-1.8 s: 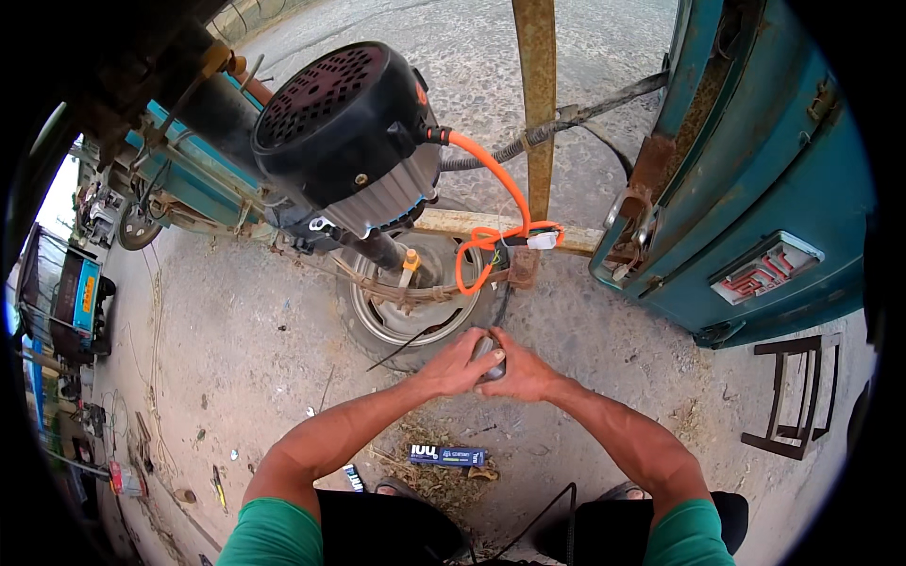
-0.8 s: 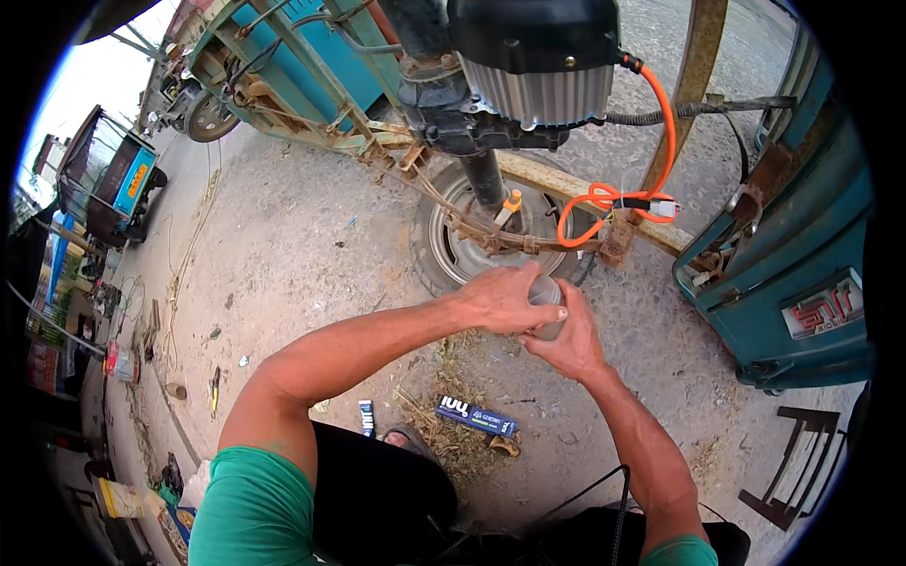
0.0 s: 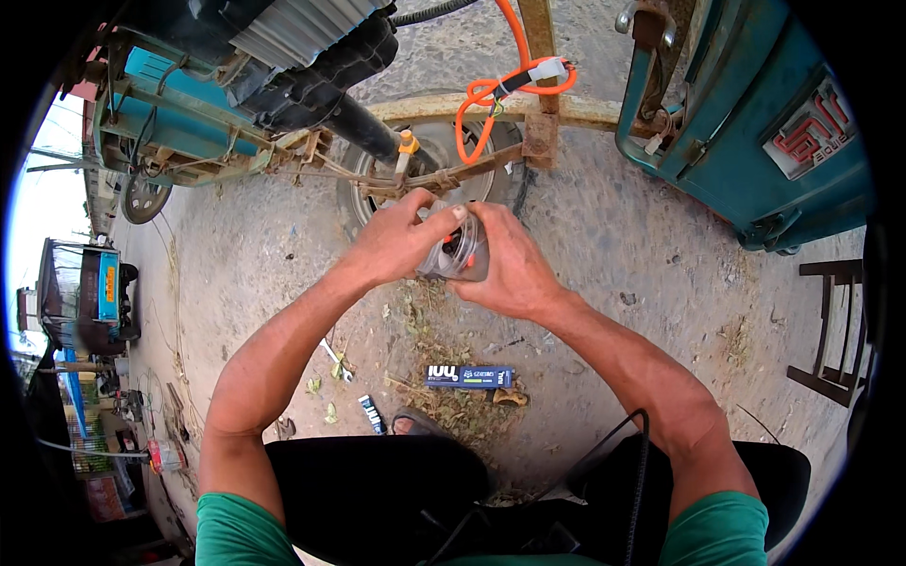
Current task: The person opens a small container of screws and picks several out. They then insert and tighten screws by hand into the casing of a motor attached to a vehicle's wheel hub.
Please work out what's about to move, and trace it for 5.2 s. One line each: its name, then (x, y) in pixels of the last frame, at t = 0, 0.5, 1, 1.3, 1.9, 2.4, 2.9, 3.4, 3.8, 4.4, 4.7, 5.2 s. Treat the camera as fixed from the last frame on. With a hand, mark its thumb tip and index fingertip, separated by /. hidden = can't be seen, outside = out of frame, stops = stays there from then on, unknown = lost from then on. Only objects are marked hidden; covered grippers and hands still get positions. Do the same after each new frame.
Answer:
clear plastic container: (462, 248) (530, 218) (558, 215) (571, 236) (550, 251) (539, 247) (537, 237) (545, 229) (585, 246) (616, 266) (603, 269) (603, 269)
round translucent lid: (444, 241) (462, 274) (530, 347) stops
bunch of black and orange caps and screws: (453, 246) (515, 216) (549, 229) (564, 246) (541, 256) (546, 257) (539, 249) (539, 250) (540, 262) (544, 265) (561, 273) (568, 288)
left hand: (463, 225)/(441, 216) (484, 266)/(472, 252) (521, 198)/(543, 205) (539, 216)/(564, 213) (517, 222)/(546, 220) (512, 228)/(540, 218) (518, 223)/(544, 213) (522, 225)/(544, 217) (513, 235)/(547, 231) (518, 232)/(558, 235) (539, 227)/(580, 247) (553, 236)/(589, 265)
right hand: (462, 280)/(475, 205) (515, 259)/(542, 183) (548, 243)/(560, 182) (577, 258)/(573, 199) (565, 272)/(555, 217) (564, 271)/(552, 204) (561, 266)/(558, 192) (574, 259)/(567, 183) (588, 271)/(597, 218) (636, 286)/(629, 237) (604, 250)/(591, 229) (581, 268)/(579, 259)

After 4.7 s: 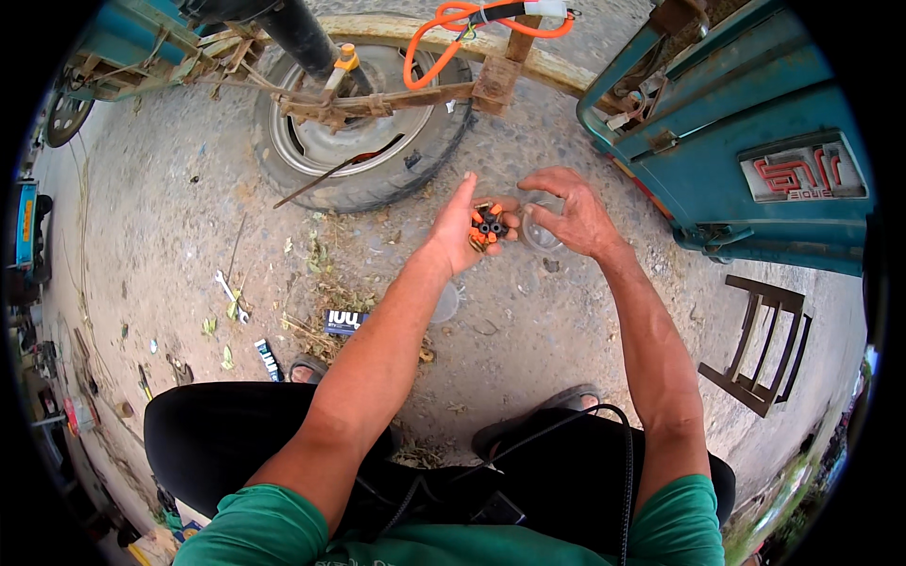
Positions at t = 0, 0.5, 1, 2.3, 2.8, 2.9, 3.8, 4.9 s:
bunch of black and orange caps and screws: (487, 226) (492, 244) (472, 199) (469, 179) (476, 182) (476, 185) (461, 173) (471, 182)
left hand: (471, 175)/(512, 203) (484, 187)/(518, 224) (433, 164)/(485, 164) (425, 146)/(484, 141) (435, 148)/(492, 143) (435, 147)/(493, 145) (435, 136)/(472, 120) (443, 138)/(486, 126)
right hand: (539, 211)/(529, 187) (511, 225)/(510, 215) (516, 190)/(509, 189) (488, 210)/(491, 194) (494, 214)/(500, 199) (495, 214)/(501, 202) (496, 195)/(492, 177) (491, 192)/(500, 192)

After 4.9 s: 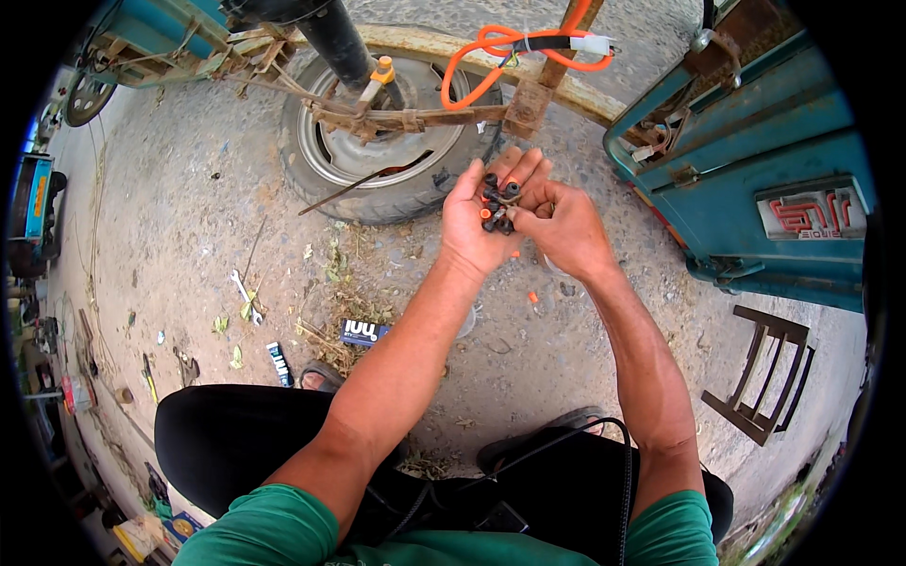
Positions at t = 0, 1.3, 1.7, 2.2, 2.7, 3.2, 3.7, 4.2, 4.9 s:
bunch of black and orange caps and screws: (498, 205) (512, 215) (510, 222) (510, 229) (502, 221) (501, 238) (505, 240) (503, 243) (509, 221)
small bunch of brass screws: (546, 209) hidden hidden hidden hidden hidden hidden hidden (550, 188)
left hand: (474, 159)/(517, 150) (497, 166)/(544, 159) (499, 171)/(545, 166) (503, 173)/(544, 174) (497, 166)/(532, 176) (494, 184)/(528, 196) (497, 187)/(530, 199) (498, 193)/(531, 201) (494, 192)/(523, 190)
right hand: (517, 216)/(526, 216) (534, 212)/(521, 195) (530, 220)/(515, 204) (527, 220)/(519, 208) (521, 211)/(516, 202) (522, 230)/(513, 216) (524, 231)/(517, 223) (521, 233)/(521, 225) (553, 172)/(540, 174)

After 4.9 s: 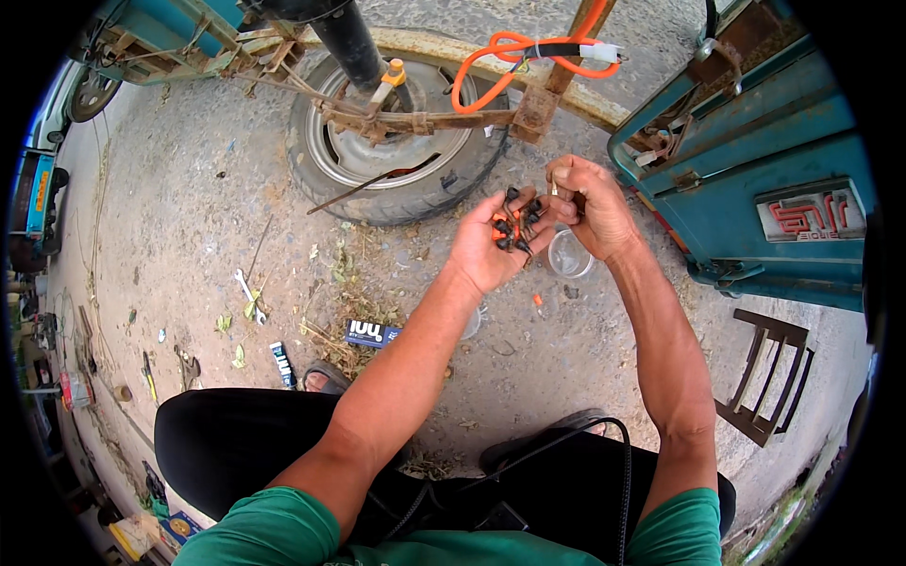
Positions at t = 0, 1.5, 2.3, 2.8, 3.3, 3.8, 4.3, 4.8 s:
clear plastic container: (569, 255) (569, 255) (569, 255) (569, 255) (564, 254) (543, 267) (526, 250) (515, 251)
bunch of black and orange caps and screws: (515, 224) (484, 185) (510, 185) (491, 188) (438, 187) (465, 196) (498, 211) (502, 215)
small bunch of brass screws: (556, 191) (537, 228) (545, 204) (559, 187) hidden hidden hidden hidden
left hand: (501, 195)/(529, 193) (450, 162)/(495, 144) (458, 159)/(511, 141) (449, 163)/(493, 147) (414, 151)/(436, 161) (437, 164)/(471, 162) (468, 175)/(515, 174) (483, 183)/(507, 177)
right hand: (560, 176)/(547, 177) (551, 166)/(505, 207) (515, 208)/(522, 209) (520, 191)/(520, 181) (573, 243)/(583, 231) (559, 255)/(560, 247) (546, 236)/(553, 232) (537, 236)/(543, 235)

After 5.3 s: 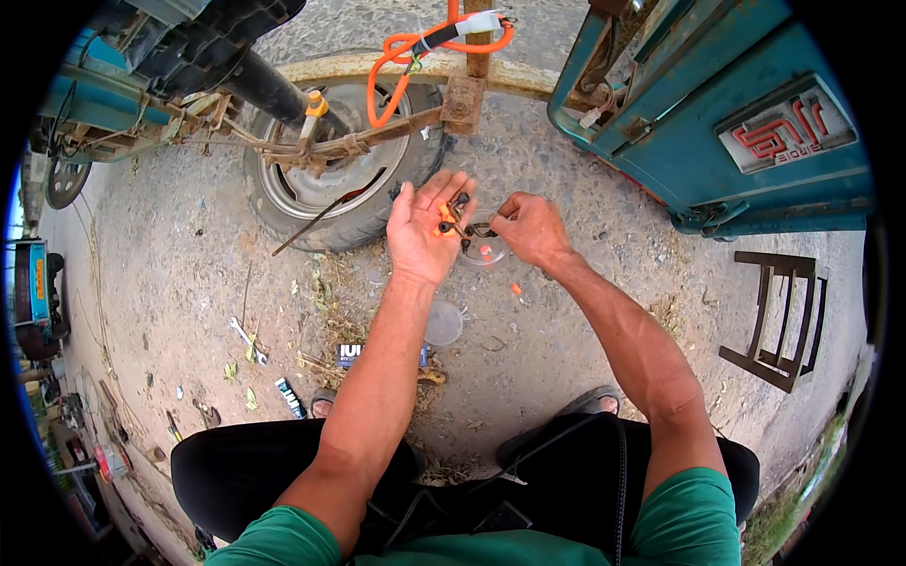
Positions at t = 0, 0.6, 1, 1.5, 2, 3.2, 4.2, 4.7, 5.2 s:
clear plastic container: (483, 246) (491, 234) (511, 242) (507, 241) stops
bunch of black and orange caps and screws: (456, 219) (489, 227) (495, 218) (499, 226) (503, 234) stops
small bunch of brass screws: hidden hidden (521, 211) (532, 223) (556, 210) (392, 112) (355, 13) (353, 13) (339, 20)
single brass screw: hidden hidden hidden hidden (526, 190) (361, 59) outside stops
left hand: (409, 184)/(446, 175) (484, 206)/(488, 186) (504, 213)/(503, 190) (501, 194)/(508, 177) (498, 194)/(504, 177) unknown
right hand: (498, 224)/(508, 222) (501, 220)/(513, 217) (519, 214)/(529, 210) (518, 198)/(512, 210) (537, 189)/(539, 193) (368, 62)/(368, 70) outside outside outside

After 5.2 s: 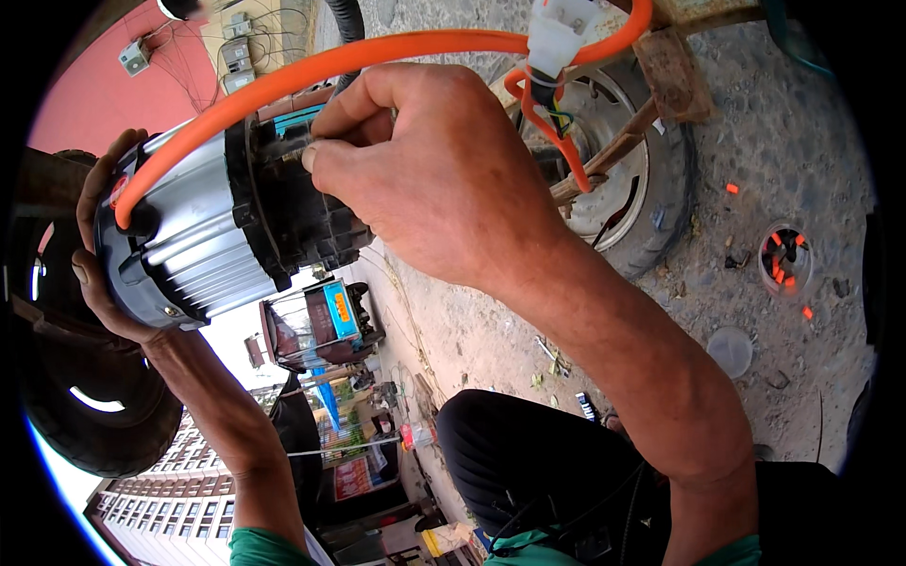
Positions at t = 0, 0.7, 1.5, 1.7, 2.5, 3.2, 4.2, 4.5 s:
small bunch of brass screws: (406, 146) (400, 175) (411, 203) (389, 134) (360, 139) (370, 147) (375, 133) (375, 136)
single brass screw: (297, 151) (306, 204) (301, 206) (290, 160) (273, 163) (283, 159) (281, 148) (283, 149)
left hand: (68, 266)/(107, 152) (64, 261)/(102, 158) (73, 273)/(99, 161) (72, 270)/(101, 158) (70, 272)/(106, 155) (73, 276)/(109, 146) (103, 263)/(128, 213) (101, 253)/(130, 199)
right hand: (335, 161)/(346, 151) (341, 205)/(354, 202) (336, 214)/(349, 206) (326, 156)/(337, 158) (306, 168)/(315, 169) (304, 178)/(311, 160) (307, 164)/(315, 149) (311, 176)/(314, 157)

